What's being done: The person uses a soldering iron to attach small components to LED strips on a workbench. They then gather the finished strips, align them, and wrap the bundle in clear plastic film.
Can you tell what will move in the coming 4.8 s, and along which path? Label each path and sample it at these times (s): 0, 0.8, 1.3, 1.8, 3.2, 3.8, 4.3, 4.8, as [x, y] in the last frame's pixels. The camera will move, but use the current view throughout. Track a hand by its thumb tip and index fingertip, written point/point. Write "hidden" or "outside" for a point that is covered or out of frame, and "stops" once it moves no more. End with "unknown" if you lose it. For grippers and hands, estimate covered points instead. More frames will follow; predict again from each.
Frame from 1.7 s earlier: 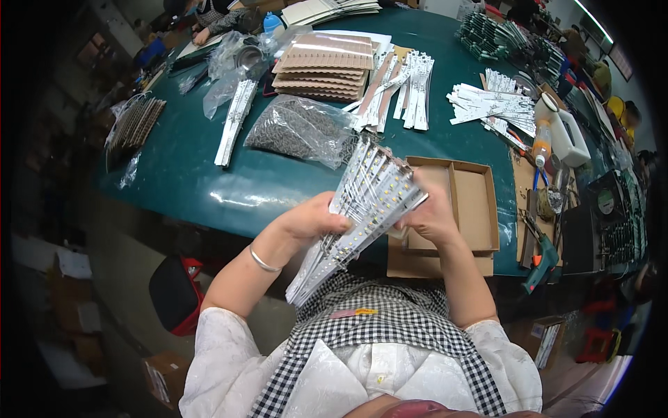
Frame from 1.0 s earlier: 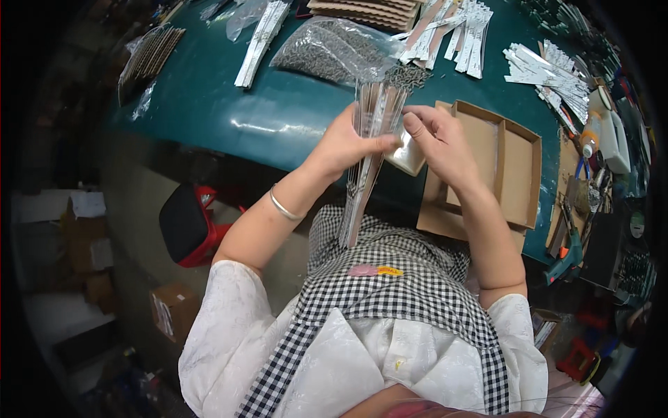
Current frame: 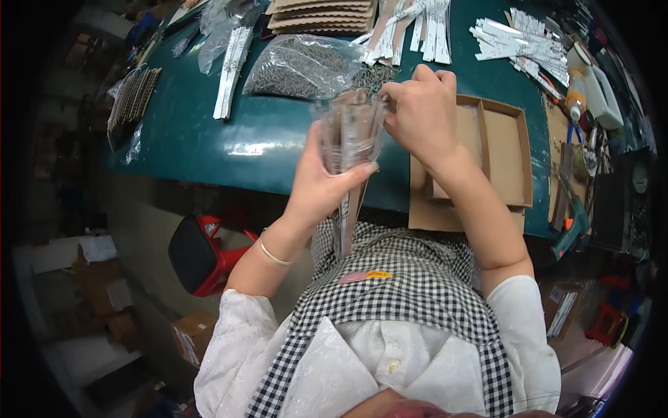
bundle of white LED strips: [349, 162] [304, 187] [303, 190] [295, 197] [343, 225] [319, 221] [358, 126] [358, 134]
roll of clear plastic film: [411, 143] [426, 129] [412, 158] [431, 176] hidden hidden [530, 81] [530, 81]
left hand: [367, 163]/[349, 125] [321, 174]/[333, 138] [260, 210]/[342, 128] [276, 236]/[320, 144] [316, 255]/[373, 167] [291, 281]/[338, 141] [355, 150]/[363, 59] [377, 151]/[373, 81]
right hand: [384, 97]/[392, 100] [399, 116]/[406, 104] [377, 177]/[387, 141] [409, 202]/[403, 166] [371, 156]/[376, 150] [501, 70]/[514, 73] [452, 114]/[465, 62] [382, 201]/[370, 120]

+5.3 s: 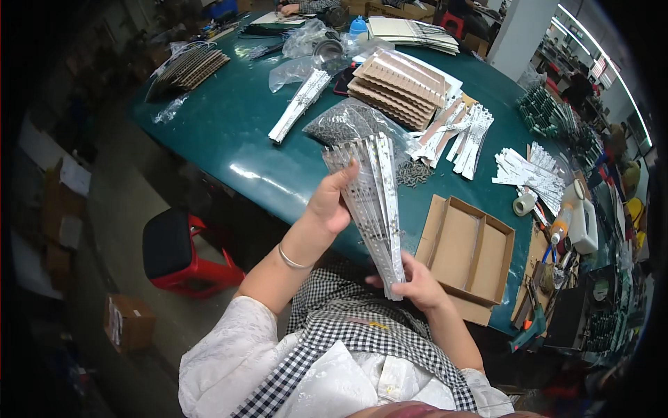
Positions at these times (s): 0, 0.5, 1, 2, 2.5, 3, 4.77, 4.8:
bundle of white LED strips: [374, 209] [375, 199] [350, 145] [226, 118] stops
bundle of white LED strips: [300, 104] [300, 104] [300, 104] [303, 97] [254, 114] [243, 120] [243, 127] [243, 127]
cream lidded travel mug: [574, 194] [574, 194] [574, 194] [574, 194] [574, 194] [574, 194] [575, 174] [569, 172]
left hand: [352, 162]/[375, 160] [316, 165]/[316, 154] [338, 240]/[337, 197] [303, 129]/[286, 109] [247, 149]/[240, 128] [231, 153]/[226, 132] [350, 234]/[352, 215] [351, 233]/[353, 214]
right hand: [388, 288]/[381, 248] [369, 273]/[367, 255] [326, 226]/[332, 192] [362, 263]/[359, 248] [377, 257]/[376, 244] [409, 262]/[407, 246] [587, 173]/[598, 177] [579, 173]/[591, 173]

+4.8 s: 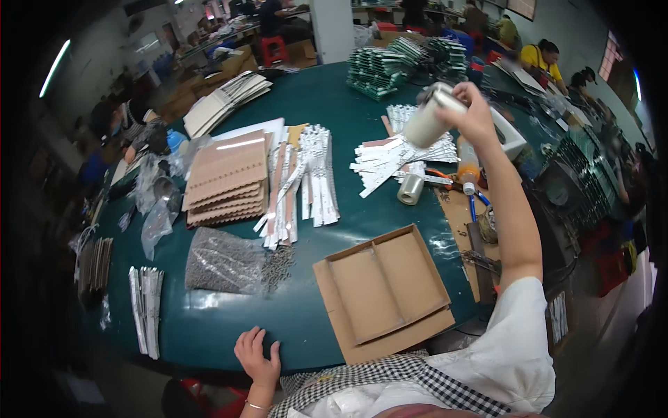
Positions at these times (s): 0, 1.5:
cream lidded travel mug: [431, 118] [244, 326]
left hand: [276, 344]/[263, 332] [270, 336]/[228, 327]
right hand: [442, 112]/[457, 95] [414, 226]/[394, 197]

